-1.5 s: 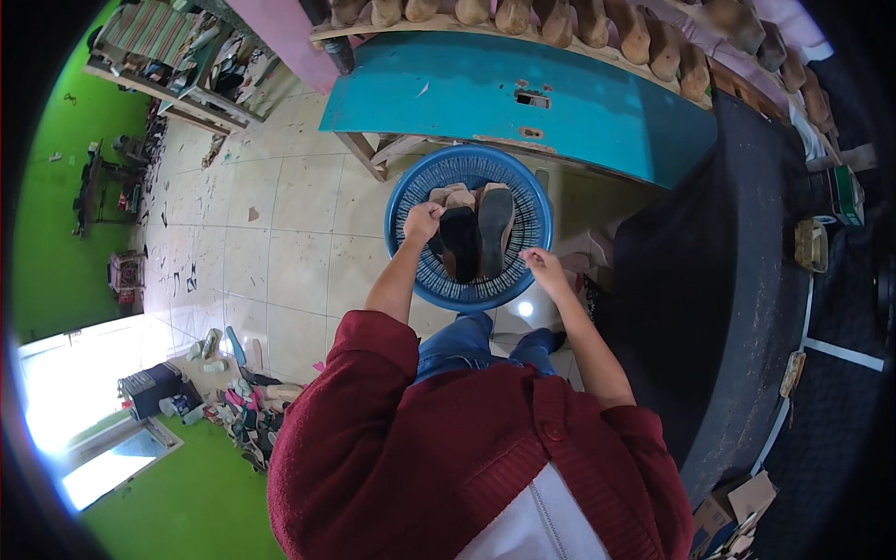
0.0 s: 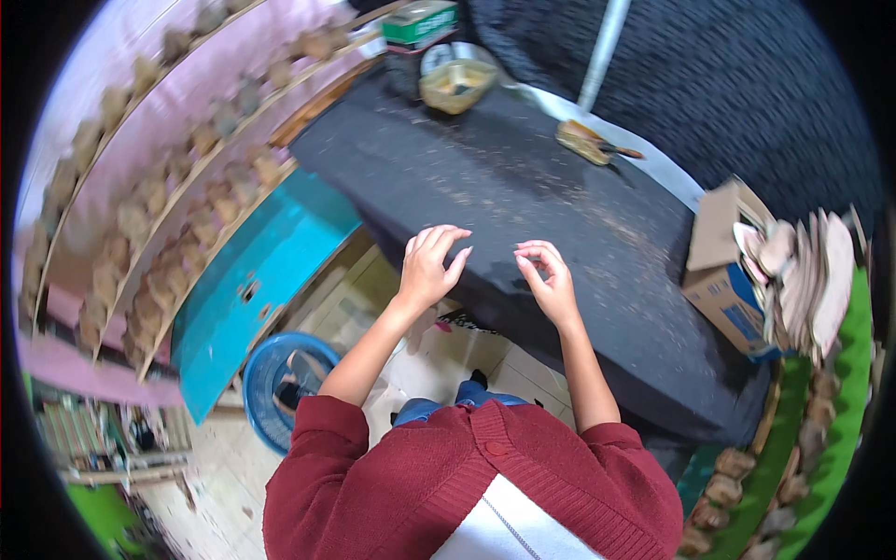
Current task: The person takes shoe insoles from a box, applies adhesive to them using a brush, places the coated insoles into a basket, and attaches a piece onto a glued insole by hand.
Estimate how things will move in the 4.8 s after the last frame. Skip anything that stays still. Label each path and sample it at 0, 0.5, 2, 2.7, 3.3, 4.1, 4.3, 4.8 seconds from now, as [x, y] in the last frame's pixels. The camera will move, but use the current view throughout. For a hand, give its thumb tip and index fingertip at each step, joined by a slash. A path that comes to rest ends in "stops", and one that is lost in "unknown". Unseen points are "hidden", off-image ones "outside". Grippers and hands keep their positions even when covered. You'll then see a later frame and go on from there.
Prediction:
tan insole: [834, 280] [834, 280] [837, 283] [662, 231] [547, 215] stops
glue brush: [609, 148] [609, 148] [609, 148] [609, 148] [609, 148] [613, 142] [595, 126] [589, 122]
left hand: [466, 253]/[465, 237] [670, 258]/[676, 245] [790, 247]/[794, 238] [587, 160]/[600, 166] [482, 197]/[477, 177] [489, 217]/[515, 167] stops
right hand: [521, 262]/[519, 256] [701, 309]/[700, 305] [808, 320]/[827, 342] [674, 309]/[707, 296] [606, 251]/[617, 229] [632, 136]/[630, 141] [605, 114]/[608, 119] [601, 107]/[603, 112]

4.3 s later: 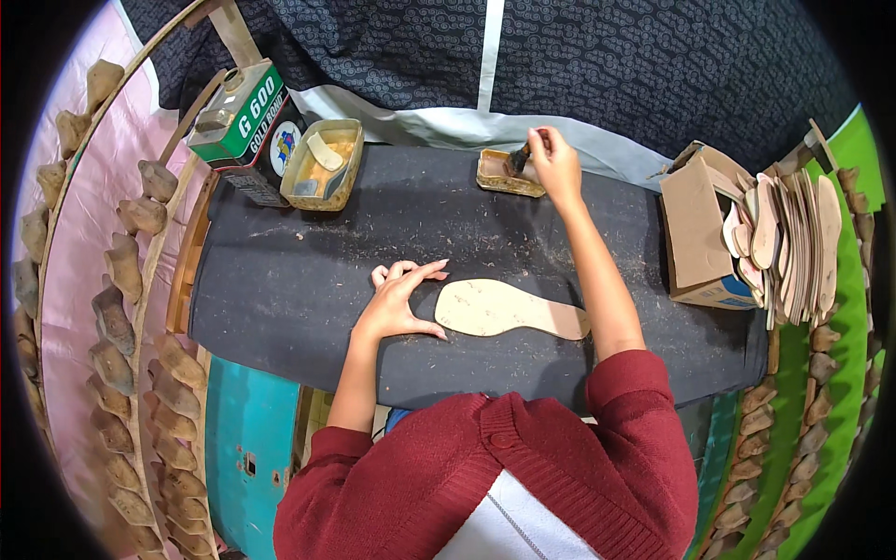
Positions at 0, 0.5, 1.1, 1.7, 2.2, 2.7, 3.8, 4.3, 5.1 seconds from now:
glue brush: [524, 154] [513, 150] [580, 168] [553, 241] [516, 291] [507, 289] [510, 288] [538, 287] [533, 293]
left hand: [443, 340]/[444, 262] [443, 343]/[443, 267] [446, 336]/[447, 270] [447, 340]/[450, 278] [445, 336]/[442, 297] [445, 335]/[444, 304] stops
right hand: [532, 133]/[534, 134] [523, 125]/[525, 126] [624, 178]/[611, 179] [607, 246]/[590, 243] [571, 288]/[558, 282] [554, 286]/[548, 280] [546, 281]/[548, 274] [571, 277]/[573, 273] [567, 275]/[569, 272]

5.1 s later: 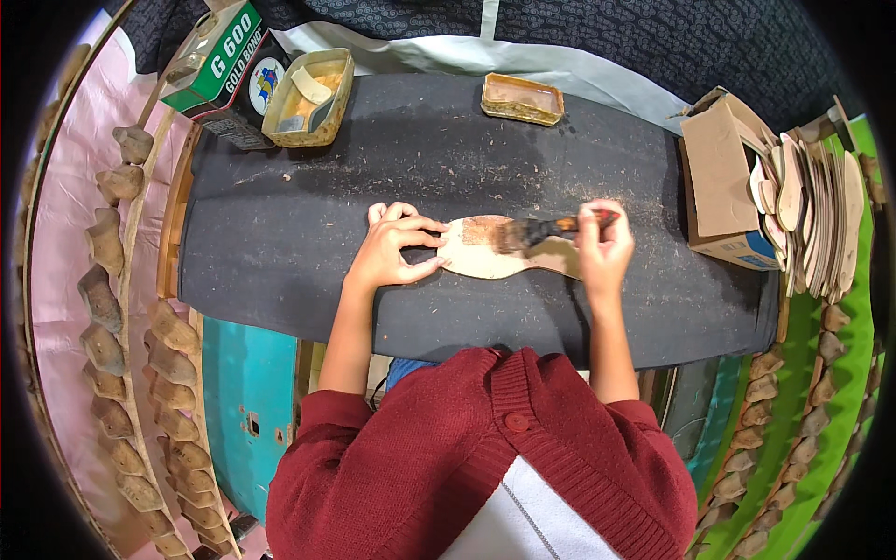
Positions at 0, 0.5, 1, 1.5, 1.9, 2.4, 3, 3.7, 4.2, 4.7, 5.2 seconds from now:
glue brush: [545, 230] [561, 243] [507, 241] [537, 248] [537, 252] [510, 249] [505, 253] [512, 266] [541, 264] [535, 265] [528, 264]
right hand: [584, 210]/[586, 207] [595, 228]/[598, 225] [536, 224]/[542, 220] [571, 231]/[576, 228] [571, 236]/[575, 233] [542, 234]/[550, 228] [537, 242]/[543, 237] [545, 253]/[550, 250] [570, 249]/[574, 248] [566, 249]/[570, 247] [558, 247]/[566, 244]

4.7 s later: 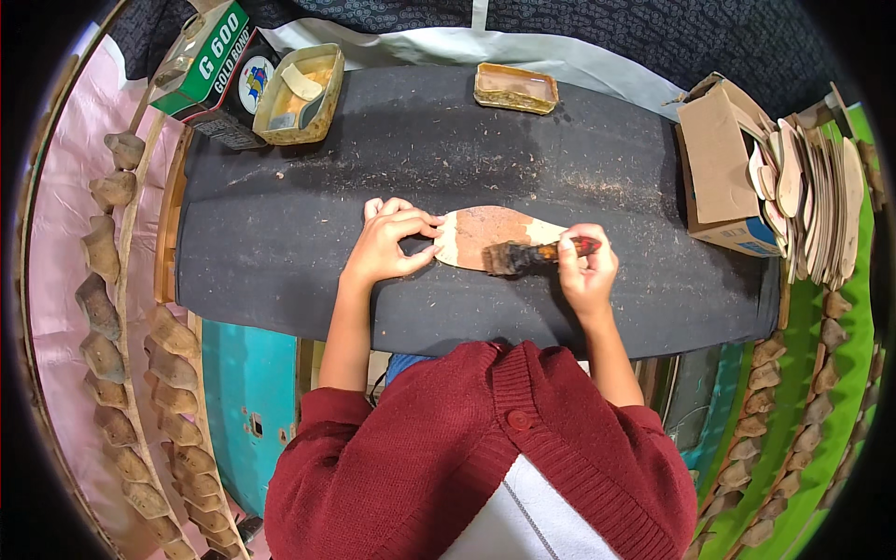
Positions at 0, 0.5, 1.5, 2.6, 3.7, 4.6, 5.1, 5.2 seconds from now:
glue brush: [533, 255] [526, 254] [579, 246] [587, 245] [566, 89] [566, 235] [561, 242] [566, 244]
right hand: [564, 238]/[569, 236] [557, 237]/[565, 233] [602, 229]/[607, 228] [619, 223]/[622, 223] [599, 79]/[596, 87] [613, 228]/[610, 225] [604, 236]/[604, 232] [610, 239]/[611, 234]

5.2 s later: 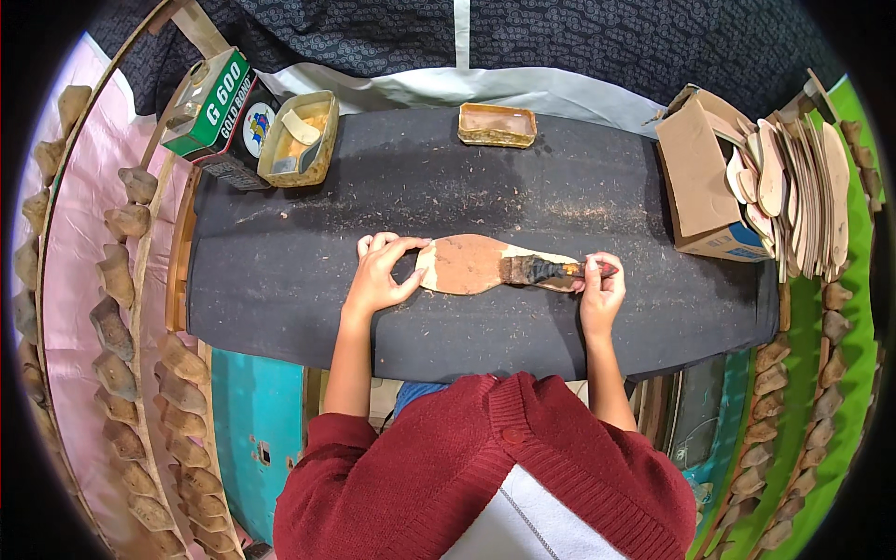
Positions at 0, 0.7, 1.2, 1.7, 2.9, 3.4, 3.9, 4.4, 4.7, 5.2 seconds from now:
glue brush: [550, 270] [552, 276] [570, 270] [587, 263] [605, 259] [611, 256] [554, 257] [552, 254] [553, 250] [535, 247]
left hand: [418, 274]/[424, 246] [425, 293]/[425, 268] [433, 308]/[431, 284] [427, 314]/[427, 298] [424, 271]/[425, 277] [427, 273]/[423, 285] [427, 279]/[420, 291] [422, 271]/[417, 273] [420, 273]/[416, 262] [421, 273]/[419, 264]
right hand: [592, 262]/[594, 257] [588, 262]/[588, 256] [609, 251]/[608, 247] [622, 250]/[622, 244] [642, 249]/[644, 245] [641, 242]/[643, 238] [589, 242]/[590, 236] [580, 234]/[584, 227] [570, 225]/[575, 220] [538, 227]/[546, 220]

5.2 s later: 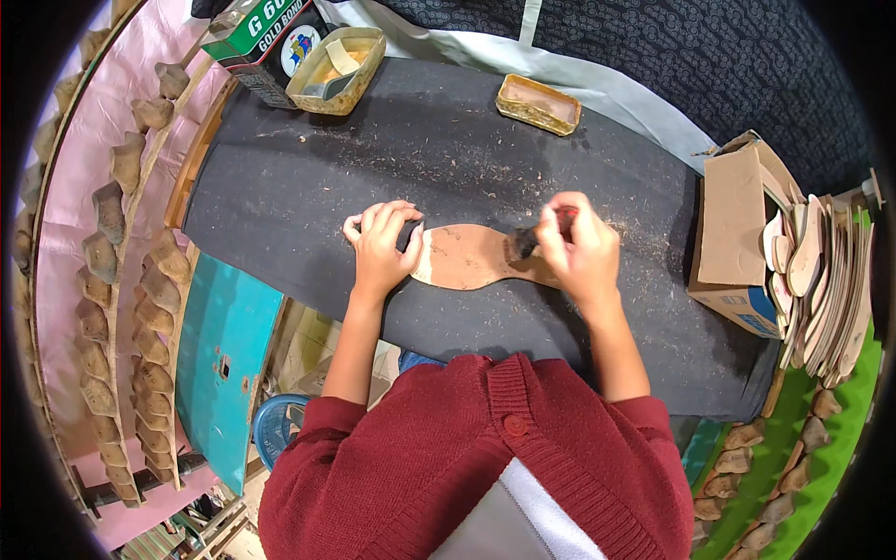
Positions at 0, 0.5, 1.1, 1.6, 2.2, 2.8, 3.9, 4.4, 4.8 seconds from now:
glue brush: [536, 235] [559, 239] [585, 88] [591, 92] [566, 233] [588, 256] [604, 267] [588, 257] [618, 258]
right hand: [545, 215]/[556, 210] [572, 216]/[581, 213] [610, 73]/[609, 70] [624, 80]/[621, 81] [616, 221]/[612, 214] [627, 243]/[628, 243] [644, 253]/[644, 254] [622, 246]/[627, 245] [655, 245]/[656, 246]

